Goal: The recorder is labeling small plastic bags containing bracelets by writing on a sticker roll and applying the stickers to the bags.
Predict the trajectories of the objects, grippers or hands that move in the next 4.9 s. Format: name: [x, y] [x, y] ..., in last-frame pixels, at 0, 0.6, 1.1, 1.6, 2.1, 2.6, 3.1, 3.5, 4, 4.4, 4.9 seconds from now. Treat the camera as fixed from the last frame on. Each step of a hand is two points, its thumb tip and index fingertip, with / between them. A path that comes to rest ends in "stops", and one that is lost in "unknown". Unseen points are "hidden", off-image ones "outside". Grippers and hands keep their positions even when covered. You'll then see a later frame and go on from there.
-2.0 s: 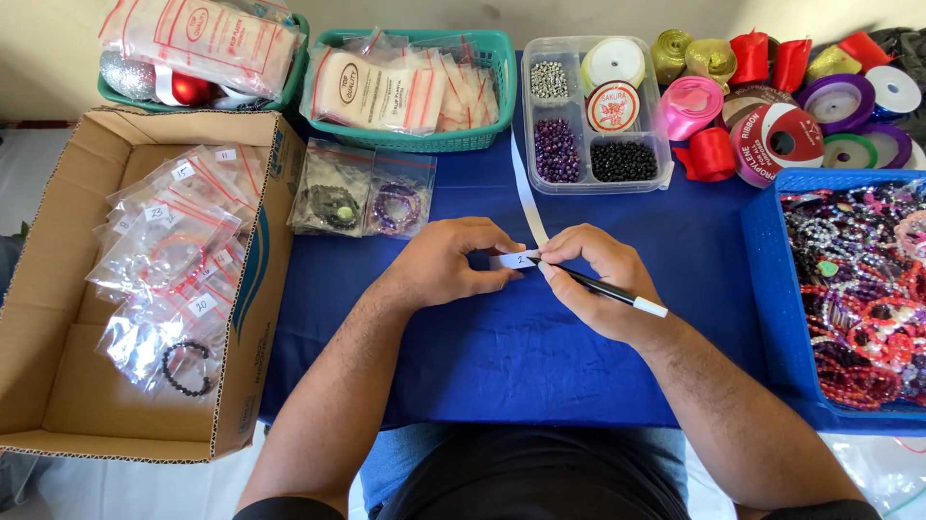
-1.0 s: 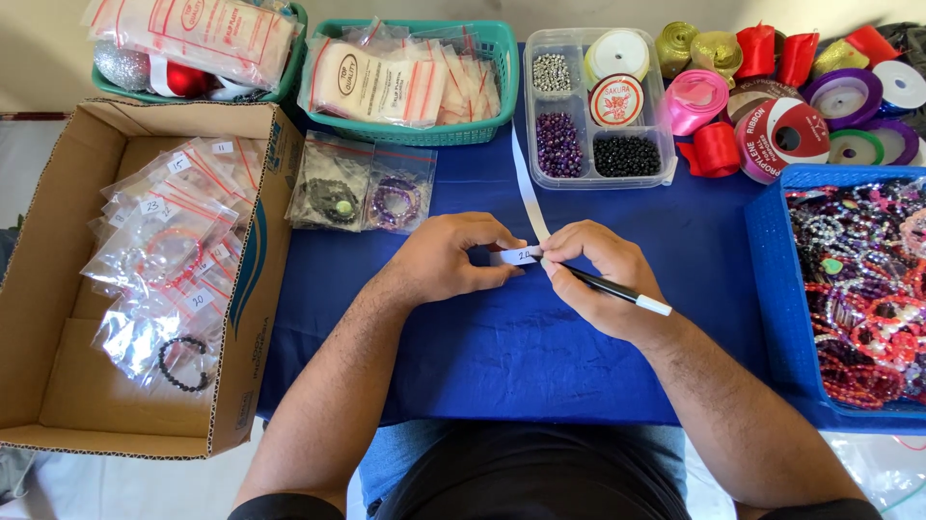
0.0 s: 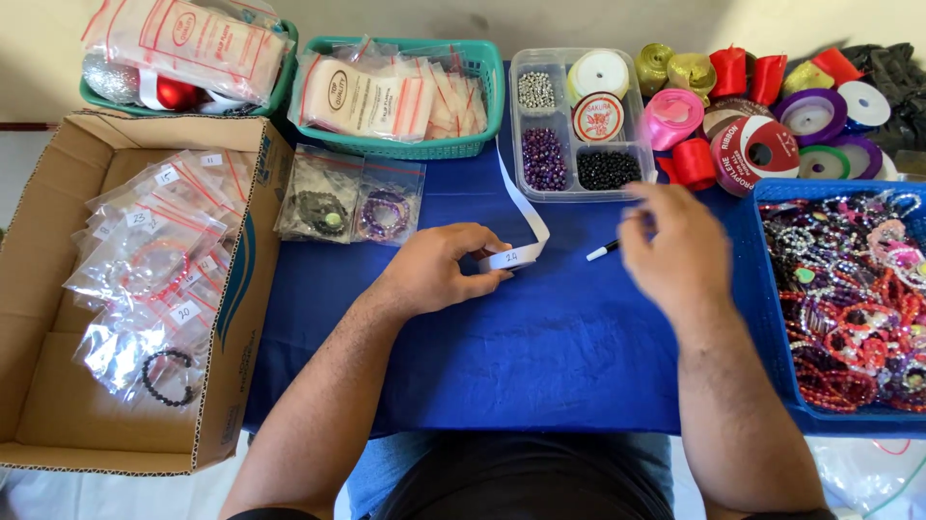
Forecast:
white sticker roll: [506, 259] [504, 250] [502, 250] [481, 209] [487, 229] [478, 216] [493, 197] stops
plastic bag with purple bracelet: [386, 205] [386, 205] [386, 205] [386, 205] [386, 205] [386, 205] [402, 183] [451, 205] [494, 267] [496, 271] [502, 283]
small white sticker marked 24: [511, 257] [518, 254] [519, 251] [546, 213] [530, 204] [532, 193] [531, 206] [535, 214] [539, 221] [530, 226] [519, 247]
left hand: [502, 283]/[503, 256] [504, 276]/[505, 249] [504, 271]/[502, 243] [490, 242]/[490, 213] [486, 264]/[487, 238] [490, 250]/[484, 227] [427, 210]/[395, 192] [444, 189]/[436, 189] [499, 257]/[493, 225] [495, 252]/[502, 237] [499, 258]/[515, 255]
right hand: [630, 213]/[632, 190] [515, 263]/[531, 240] [519, 256]/[531, 245] [545, 234]/[555, 219] [528, 255]/[543, 208] [531, 254]/[541, 200] [532, 252]/[543, 211] [536, 250]/[549, 220] [541, 245]/[552, 227] [536, 256]/[543, 229] [526, 253]/[534, 247]

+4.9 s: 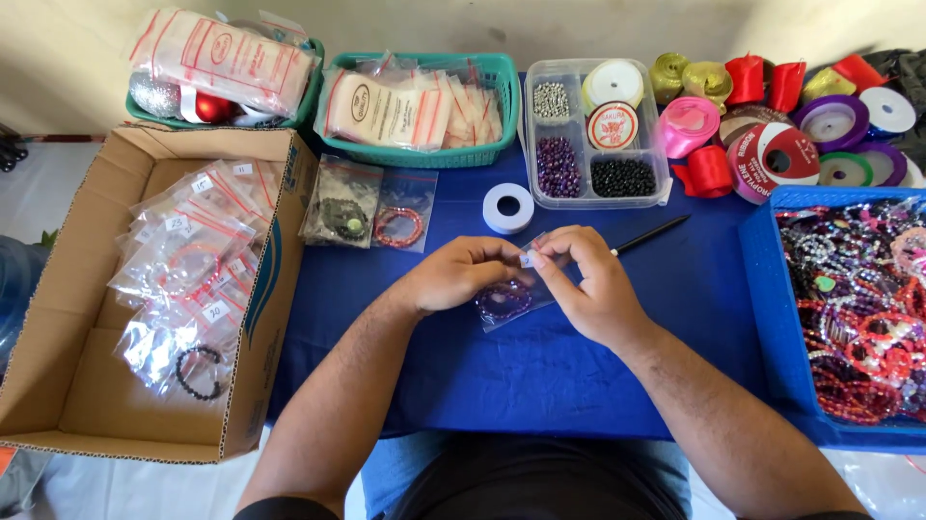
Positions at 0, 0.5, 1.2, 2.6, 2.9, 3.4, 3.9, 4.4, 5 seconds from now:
black marker with white end: [650, 235] [650, 235] [650, 235] [627, 254] [645, 229] [539, 247] [551, 241] [592, 268] [605, 289]
white sticker roll: [508, 207] [508, 207] [508, 207] [505, 215] [512, 245] [512, 273] [525, 270] [519, 269] [517, 270]
plastic bag with purple bracelet: [512, 293] [514, 298] [479, 231] [201, 275] stops
small white sticker marked 24: [530, 259] [528, 267] [480, 181] [185, 238] stops
left hand: [511, 269]/[527, 267] [519, 282]/[531, 276] [474, 202]/[484, 207] [502, 247]/[503, 215] [512, 265]/[504, 238] [523, 295]/[522, 270] [517, 291]/[524, 262] stops
right hand: [537, 264]/[544, 258] [533, 270]/[548, 260] [564, 257]/[589, 237] [633, 238]/[653, 247] [622, 224]/[639, 220] [533, 290]/[532, 265] [540, 286]/[543, 262] [569, 269]/[582, 242] [559, 273]/[548, 261]

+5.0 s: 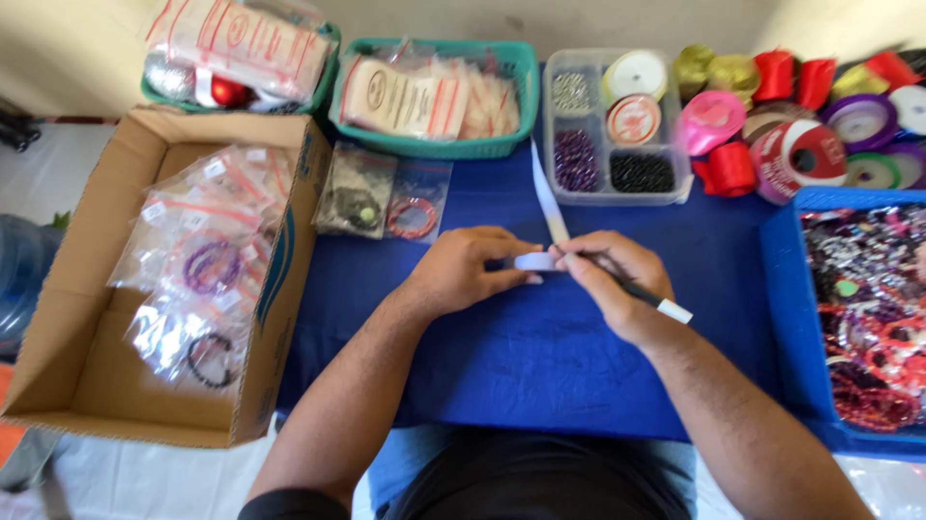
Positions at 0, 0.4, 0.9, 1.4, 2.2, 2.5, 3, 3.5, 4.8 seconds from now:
black marker with white end: [625, 285] [626, 295] [624, 292] [624, 293] [604, 298] [610, 297] [611, 295] [614, 295] [672, 227]
small white sticker marked 25: hidden hidden hidden hidden [539, 265] [541, 264] [541, 265] [542, 264] [548, 248]
right hand: [575, 266]/[564, 253] [577, 276]/[573, 263] [570, 279]/[568, 268] [570, 276]/[573, 270] [556, 279]/[568, 270] [556, 280]/[565, 274] [563, 272]/[571, 269] [564, 271]/[573, 269] [582, 247]/[595, 230]

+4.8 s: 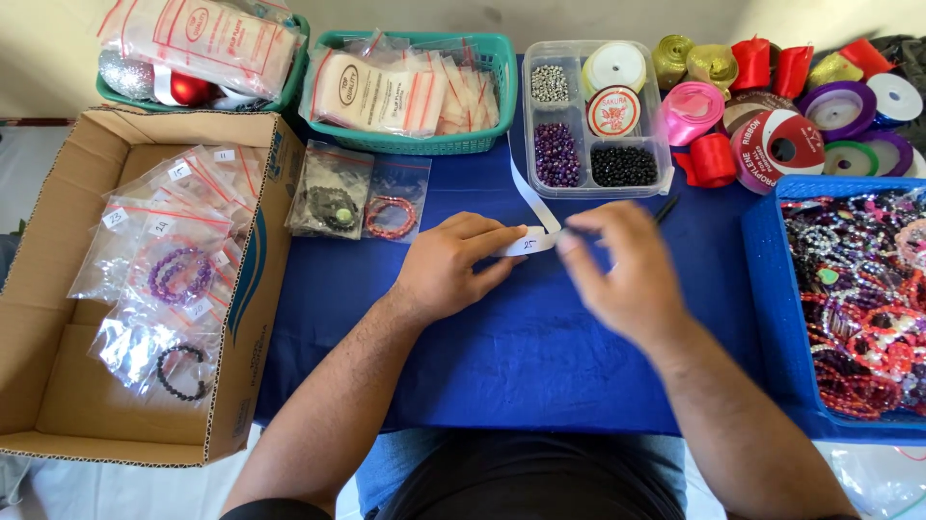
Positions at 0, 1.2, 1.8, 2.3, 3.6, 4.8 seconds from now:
white sticker roll: [524, 243] [517, 245] [518, 244] [521, 245] [501, 226] [497, 226]
plastic bag with red bracelet: [394, 204] [394, 204] [394, 204] [394, 204] [394, 204] [509, 283]
small white sticker marked 25: [530, 244] [534, 240] [532, 241] [535, 239] [558, 204] [535, 259]
left hand: [512, 265]/[522, 232] [516, 266]/[524, 230] [516, 264]/[525, 230] [517, 265]/[526, 232] [512, 268]/[507, 221] [509, 254]/[522, 255]
right hand: [564, 242]/[576, 224] [531, 254]/[541, 227] [530, 250]/[542, 234] [531, 252]/[545, 242] [551, 246]/[567, 215] [545, 262]/[555, 258]

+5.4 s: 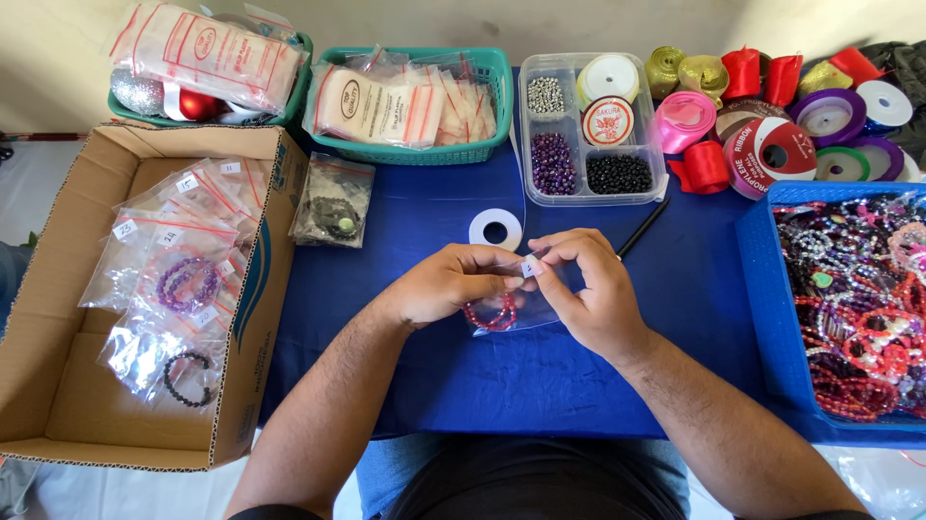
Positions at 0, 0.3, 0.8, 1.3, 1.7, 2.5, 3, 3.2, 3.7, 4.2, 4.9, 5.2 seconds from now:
black marker with white end: [641, 230] [641, 230] [641, 230] [641, 230] [641, 230] [637, 240] [601, 239] [554, 238] [555, 242] [557, 240] [558, 241] [581, 241]
white sticker roll: [495, 231] [495, 231] [495, 231] [495, 231] [495, 231] [500, 233] [509, 256] [515, 265] stops
plastic bag with red bracelet: [508, 300] [507, 298] [511, 297] [318, 313] [168, 255] stops
small white sticker marked 25: [530, 267] [523, 262] [529, 269] [316, 251] [267, 243] [167, 225] stops
left hand: [510, 284]/[533, 269] [516, 278]/[525, 274] [514, 276]/[519, 278] [310, 261]/[309, 251] [171, 248]/[102, 211] [504, 266]/[501, 235] [510, 274]/[506, 254] [512, 276]/[515, 258] [510, 282]/[515, 254] stops
right hand: [538, 266]/[549, 262] [533, 267]/[552, 255] [551, 257]/[557, 247] [552, 248]/[568, 233] [556, 243]/[573, 228] [632, 227]/[671, 212] [585, 250]/[586, 230] [534, 289]/[536, 256] [534, 282]/[535, 256] [540, 281]/[541, 255] [540, 284]/[541, 257] [586, 270]/[569, 227]

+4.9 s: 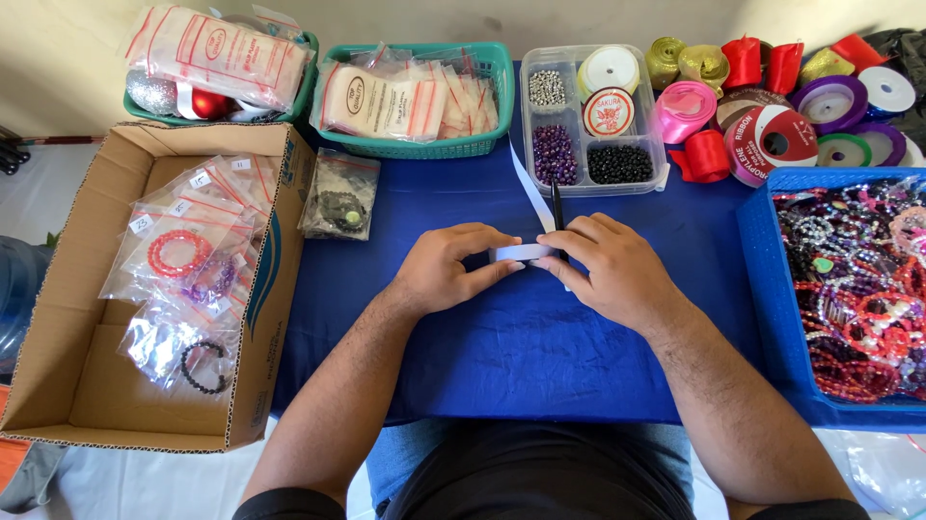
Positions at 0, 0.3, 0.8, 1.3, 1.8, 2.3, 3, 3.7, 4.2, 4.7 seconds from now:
black marker with white end: [558, 225] [582, 224] [602, 249] [590, 286] stops
right hand: [542, 270]/[543, 242] [588, 254]/[570, 212] [594, 230]/[580, 205] [549, 275]/[544, 259] [547, 272]/[550, 263] stops

